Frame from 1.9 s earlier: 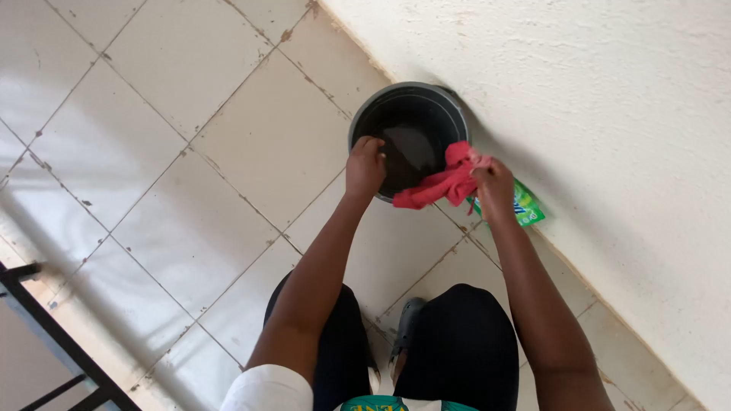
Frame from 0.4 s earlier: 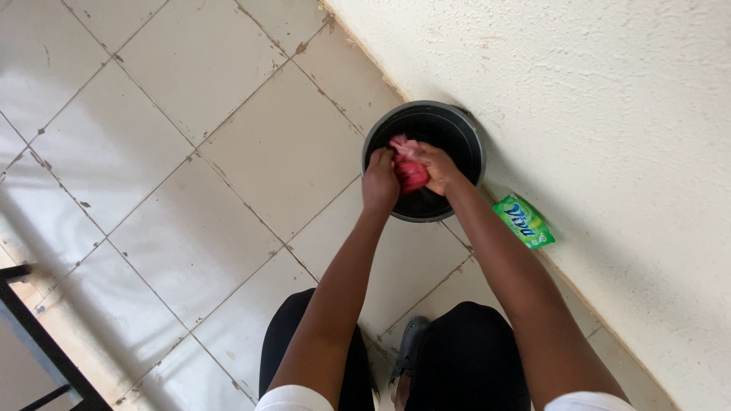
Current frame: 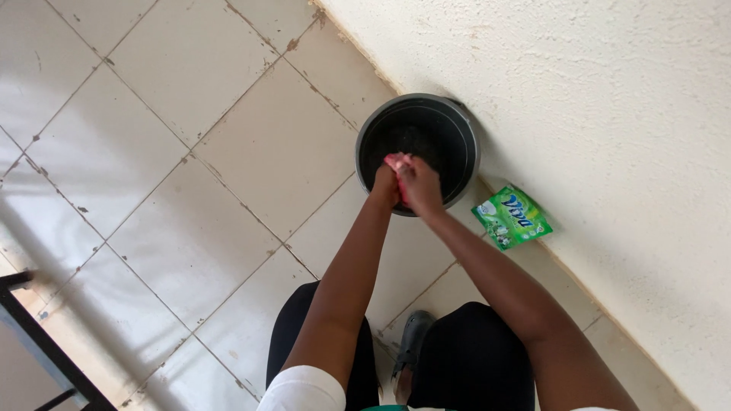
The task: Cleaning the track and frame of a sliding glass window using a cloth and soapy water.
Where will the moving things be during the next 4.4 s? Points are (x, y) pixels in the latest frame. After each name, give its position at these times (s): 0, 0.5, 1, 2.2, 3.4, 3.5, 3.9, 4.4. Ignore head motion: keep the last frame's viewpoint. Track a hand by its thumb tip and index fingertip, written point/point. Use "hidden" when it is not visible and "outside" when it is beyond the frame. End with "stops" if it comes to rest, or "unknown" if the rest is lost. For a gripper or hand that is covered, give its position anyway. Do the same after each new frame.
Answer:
red cloth: (397, 169) (407, 166) (409, 176) (405, 167) (423, 163) (413, 179) (411, 161) (406, 152)
left hand: (404, 156)/(414, 159) (391, 153)/(394, 151) (391, 144)/(390, 160) (396, 150)/(393, 161) (400, 152)/(405, 160) (409, 156)/(414, 162) (402, 164)/(407, 161) (413, 174)/(415, 169)
right hand: (401, 164)/(404, 161) (428, 142)/(427, 140) (405, 158)/(409, 147) (421, 177)/(409, 170) (435, 152)/(433, 153) (426, 160)/(421, 165) (410, 172)/(416, 154) (415, 165)/(395, 138)

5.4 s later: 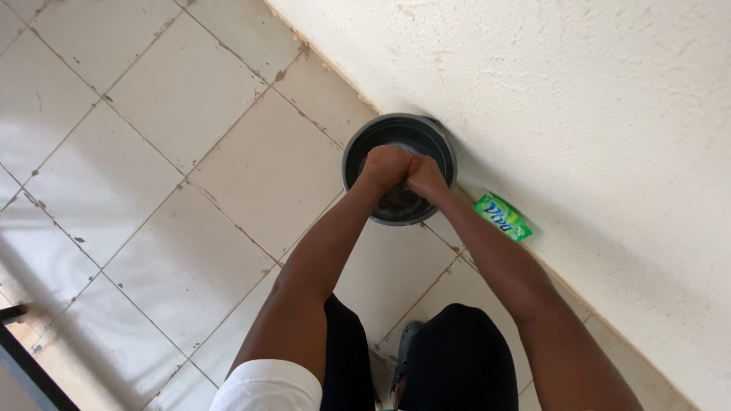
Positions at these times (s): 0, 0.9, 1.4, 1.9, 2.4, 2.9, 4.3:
red cloth: hidden (412, 159) (408, 161) (438, 227) (500, 248) (502, 303) (283, 224)
left hand: (402, 163)/(400, 164) (407, 153)/(403, 150) (410, 172)/(392, 148) (437, 214)/(421, 193) (468, 242)/(450, 244) (506, 286)/(521, 253) (216, 163)/(239, 143)
right hand: (405, 173)/(401, 161) (399, 175)/(399, 165) (422, 162)/(427, 140) (480, 194)/(474, 181) (535, 235)/(542, 217) (558, 262)/(488, 242) (333, 265)/(342, 192)

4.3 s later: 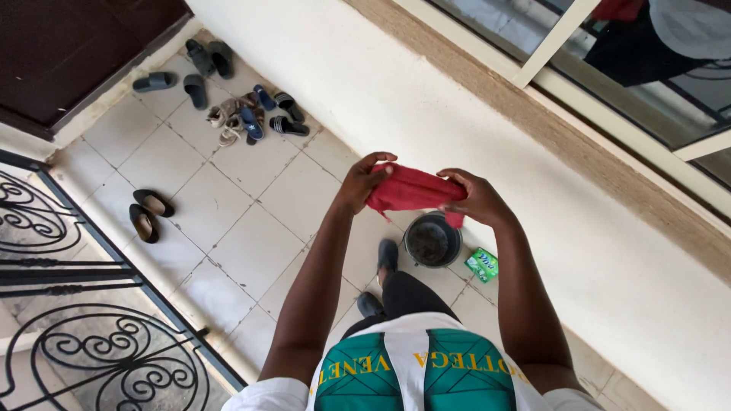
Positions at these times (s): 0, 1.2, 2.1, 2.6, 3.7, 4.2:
red cloth: (413, 191) (569, 195) (522, 177) (568, 149) (526, 180) (511, 151)
left hand: (390, 165)/(395, 159) (526, 204)/(532, 196) (538, 177)/(548, 164) (557, 157)/(588, 141) (548, 174)/(574, 145) (551, 167)/(572, 137)
right hand: (437, 207)/(437, 176) (577, 198)/(614, 184) (537, 182)/(541, 181) (592, 176)/(618, 161) (558, 168)/(576, 155) (556, 173)/(580, 156)

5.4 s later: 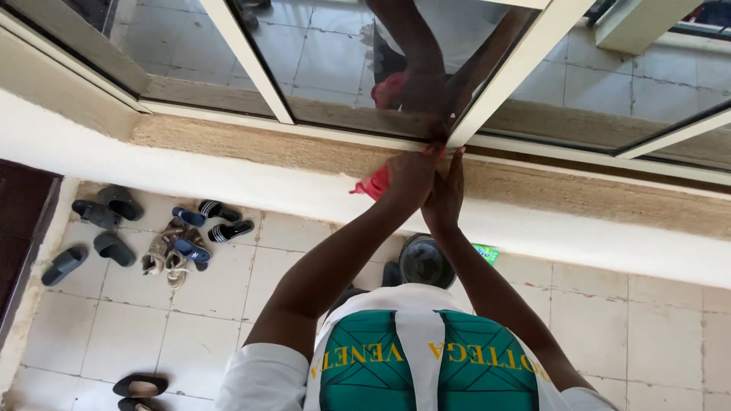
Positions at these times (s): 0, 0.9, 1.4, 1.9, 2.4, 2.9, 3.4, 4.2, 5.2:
red cloth: (386, 177) (393, 186) (380, 151) (397, 131) (398, 154) (477, 145) (470, 150) (461, 148) (427, 162)
left hand: (432, 164)/(439, 146) (409, 178)/(424, 147) (392, 160)/(413, 133) (418, 127)/(430, 114) (416, 142)/(422, 123) (421, 162)/(433, 147) (415, 176)/(428, 156) (402, 181)/(419, 157) (378, 205)/(382, 179)
right hand: (420, 178)/(431, 161) (411, 177)/(414, 170) (415, 164)/(414, 155) (416, 153)/(420, 138) (421, 148)/(427, 133) (481, 144)/(495, 141) (486, 149)/(493, 142) (453, 150)/(472, 145) (412, 164)/(425, 154)

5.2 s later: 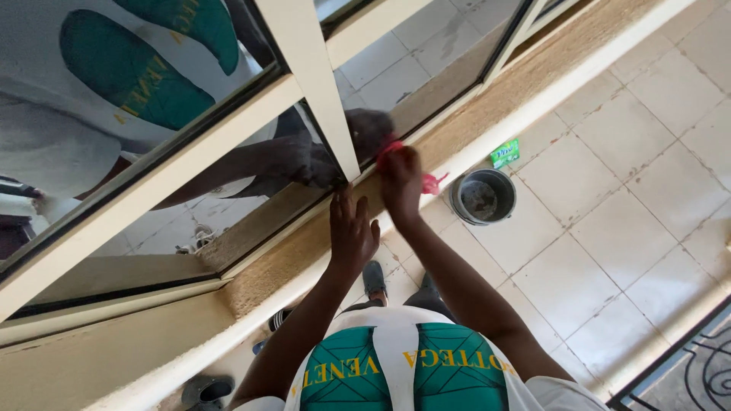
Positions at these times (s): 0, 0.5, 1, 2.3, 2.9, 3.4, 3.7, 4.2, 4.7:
red cloth: (395, 158) (407, 146) (388, 163) (350, 220) (282, 251) (323, 245) (339, 244) (350, 250) (332, 213)
left hand: (376, 223)/(364, 198) (368, 221)/(361, 201) (358, 222)/(360, 210) (362, 274)/(346, 247) (301, 286)/(293, 279) (321, 275)/(292, 257) (319, 252)/(325, 250) (317, 262)/(317, 259) (363, 247)/(326, 231)
right hand: (384, 167)/(389, 152) (395, 154)/(408, 141) (383, 167)/(392, 156) (355, 212)/(359, 208) (297, 248)/(293, 237) (339, 213)/(312, 214) (339, 206)/(321, 219) (351, 232)/(343, 234) (329, 220)/(316, 197)

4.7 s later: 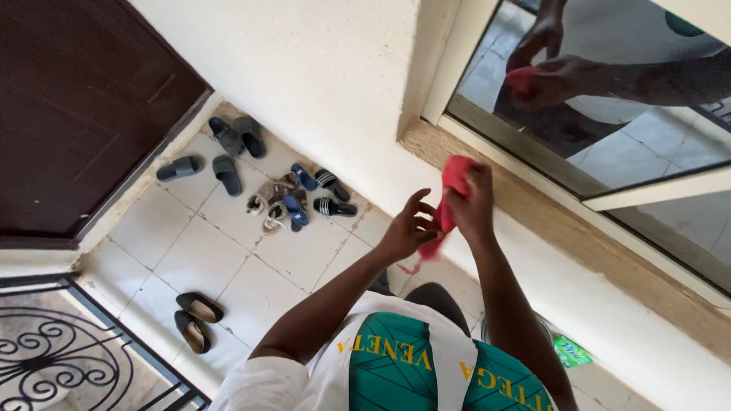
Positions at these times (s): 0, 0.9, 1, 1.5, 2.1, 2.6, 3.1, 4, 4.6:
red cloth: (453, 188) (436, 199) (446, 211) (452, 211) (429, 159) (429, 214) (441, 221) (451, 209) (439, 196)
left hand: (435, 233)/(430, 193) (434, 223)/(435, 191) (433, 228)/(438, 198) (440, 230)/(447, 196) (433, 237)/(444, 205) (417, 229)/(428, 196) (427, 237)/(442, 205) (441, 229)/(445, 196) (442, 213)/(439, 190)
right hand: (445, 189)/(460, 167) (433, 166)/(429, 148) (435, 173)/(420, 161) (438, 166)/(425, 156) (426, 167)/(427, 151) (428, 162)/(432, 149) (440, 174)/(446, 159) (432, 169)/(421, 161) (405, 154)/(399, 147)

